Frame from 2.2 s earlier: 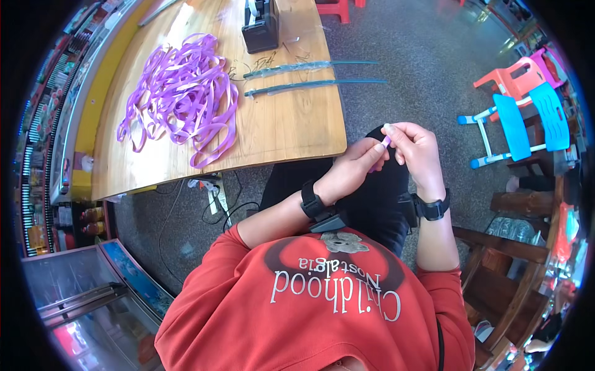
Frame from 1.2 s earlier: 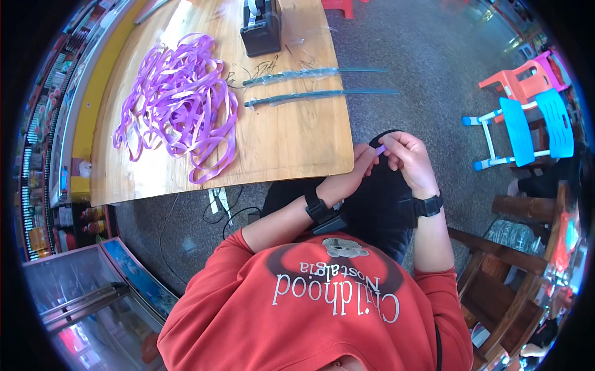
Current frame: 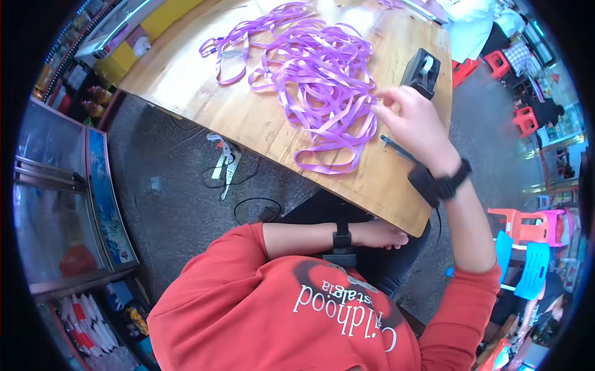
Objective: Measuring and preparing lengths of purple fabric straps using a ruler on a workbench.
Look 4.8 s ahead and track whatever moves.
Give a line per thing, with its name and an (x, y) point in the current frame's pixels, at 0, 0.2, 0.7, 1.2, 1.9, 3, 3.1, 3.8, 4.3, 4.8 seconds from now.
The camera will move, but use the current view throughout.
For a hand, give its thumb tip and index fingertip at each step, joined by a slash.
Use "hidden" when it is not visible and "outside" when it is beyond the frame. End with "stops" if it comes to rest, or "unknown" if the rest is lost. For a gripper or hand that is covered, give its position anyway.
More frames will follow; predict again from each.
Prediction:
purple fabric strap loop: (371, 102) (373, 84) (469, 69) (517, 109) (470, 264) (437, 170) (438, 171) (413, 207) (410, 212) (409, 213)
left hand: (406, 239)/(403, 243) (405, 251)/(402, 251) (466, 95)/(451, 74) (503, 124)/(488, 120) (488, 247)/(481, 256) (436, 186)/(433, 187) (437, 188)/(436, 194) (405, 230)/(410, 232) (402, 240)/(405, 229) (395, 251)/(395, 247)
right hand: (381, 104)/(383, 102) (386, 76)/(387, 77) (491, 49)/(489, 42) unknown

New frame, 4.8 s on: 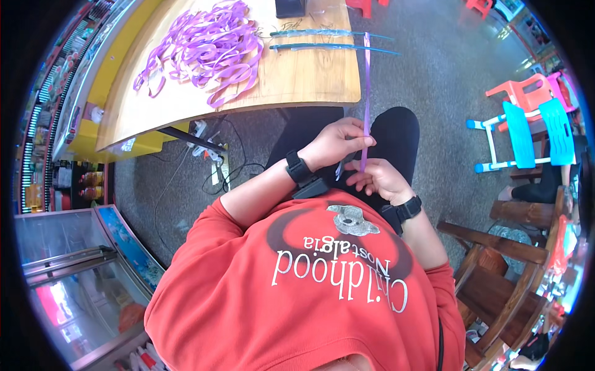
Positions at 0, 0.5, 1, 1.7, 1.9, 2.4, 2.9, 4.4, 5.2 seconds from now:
left hand: (370, 144)/(372, 142) (371, 99)/(364, 88) (367, 55)/(362, 51) (378, 102)/(379, 105) (375, 134)/(375, 139) (363, 147)/(366, 156) (354, 147)/(359, 157) (357, 161)/(365, 143) (362, 163)/(373, 135)
right hand: (358, 164)/(347, 169) (352, 162)/(346, 169) (352, 163)/(348, 169) (361, 165)/(353, 174) (359, 167)/(350, 175) (377, 166)/(365, 179) (366, 145)/(361, 132) (364, 161)/(366, 159) (362, 166)/(364, 162)

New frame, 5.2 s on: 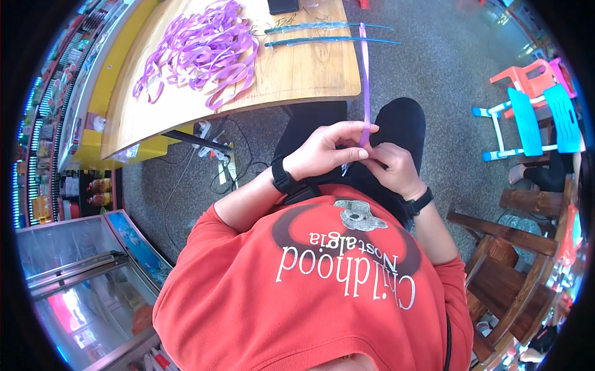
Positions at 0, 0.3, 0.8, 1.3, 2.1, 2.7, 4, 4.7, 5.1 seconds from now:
purple fabric strap loop: (366, 90) (364, 94) (365, 90) (368, 89) (366, 90) (377, 90) stops
left hand: (366, 157)/(377, 128) (358, 152)/(364, 122) (363, 153)/(358, 151) (375, 159)/(378, 157) (373, 53)/(375, 62) (382, 122)/(384, 128) (374, 68)/(380, 74) (379, 84)/(381, 89) (381, 107)/(380, 111)
right hand: (367, 160)/(369, 156) (364, 163)/(366, 160) (364, 166)/(368, 162) (368, 154)/(366, 148) (363, 162)/(363, 156) (372, 159)/(372, 154) (370, 170)/(369, 166) (368, 171)/(366, 167) (364, 168)/(368, 172)

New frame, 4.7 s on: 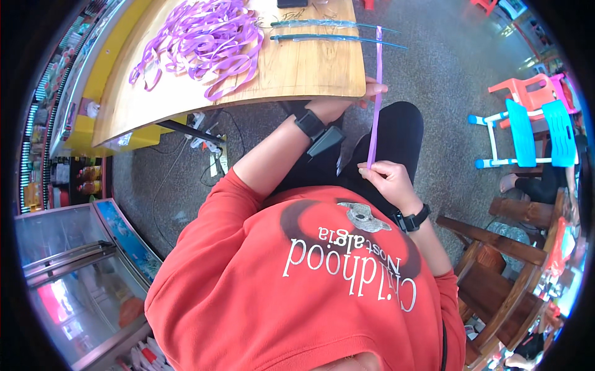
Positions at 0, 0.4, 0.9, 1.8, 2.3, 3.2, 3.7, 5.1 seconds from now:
purple fabric strap loop: (377, 99) (378, 96) (375, 95) (373, 97) (375, 101) (373, 85) (377, 100) (377, 77)
left hand: (382, 87)/(383, 91) (382, 109)/(380, 113) (377, 58)/(377, 56) (376, 50)/(374, 46) (376, 57)/(373, 54) (375, 105)/(379, 110) (376, 149)/(376, 156) (360, 89)/(372, 96)
right hand: (364, 172)/(361, 168) (360, 169)/(364, 172) (361, 172)/(361, 168) (360, 178)/(358, 168) (369, 177)/(369, 166) (389, 98)/(381, 97) (376, 111)/(366, 119) (386, 118)/(378, 107)

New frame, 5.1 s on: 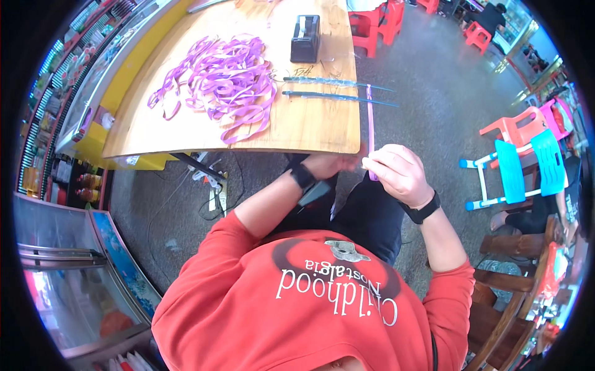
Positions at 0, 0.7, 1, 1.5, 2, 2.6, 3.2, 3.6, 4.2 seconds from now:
purple fabric strap loop: (371, 134) (373, 140) (373, 140) (378, 65) (379, 69) (374, 137) (374, 137) (372, 128) (378, 136)
left hand: (356, 143)/(367, 149) (368, 121)/(376, 122) (370, 115)/(377, 116) (357, 115)/(372, 116) (354, 103)/(376, 107) (367, 119)/(377, 121) (375, 125)/(383, 117) (378, 135)/(389, 140) (381, 133)/(388, 150)
right hand: (377, 171)/(370, 162) (377, 178)/(369, 167) (378, 175)/(368, 163) (377, 46)/(372, 44) (380, 46)/(376, 47) (378, 179)/(373, 172) (378, 181)/(372, 173) (380, 176)/(372, 169) (383, 117)/(379, 106)

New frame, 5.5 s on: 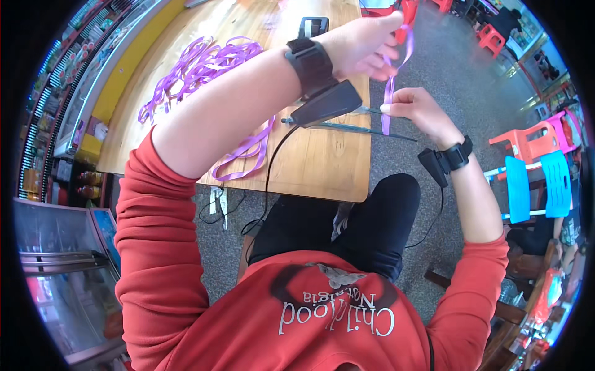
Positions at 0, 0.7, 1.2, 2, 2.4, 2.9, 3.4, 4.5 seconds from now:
purple fabric strap loop: (391, 82) (387, 102) (392, 75) (405, 69) (399, 63) (399, 60) (405, 65) (405, 77)
left hand: (402, 24)/(400, 56) (394, 116)/(384, 122) (398, 117)/(386, 124) (397, 119)/(386, 126) (396, 122)/(392, 124) (396, 105)/(388, 110) (410, 70)/(401, 78) (416, 67)/(405, 78)
right hand: (385, 110)/(390, 113) (390, 85)/(384, 85) (406, 33)/(394, 29) (415, 17)/(422, 17) (402, 0)/outside outside (406, 6)/(400, 3) (415, 1)/(405, 14)

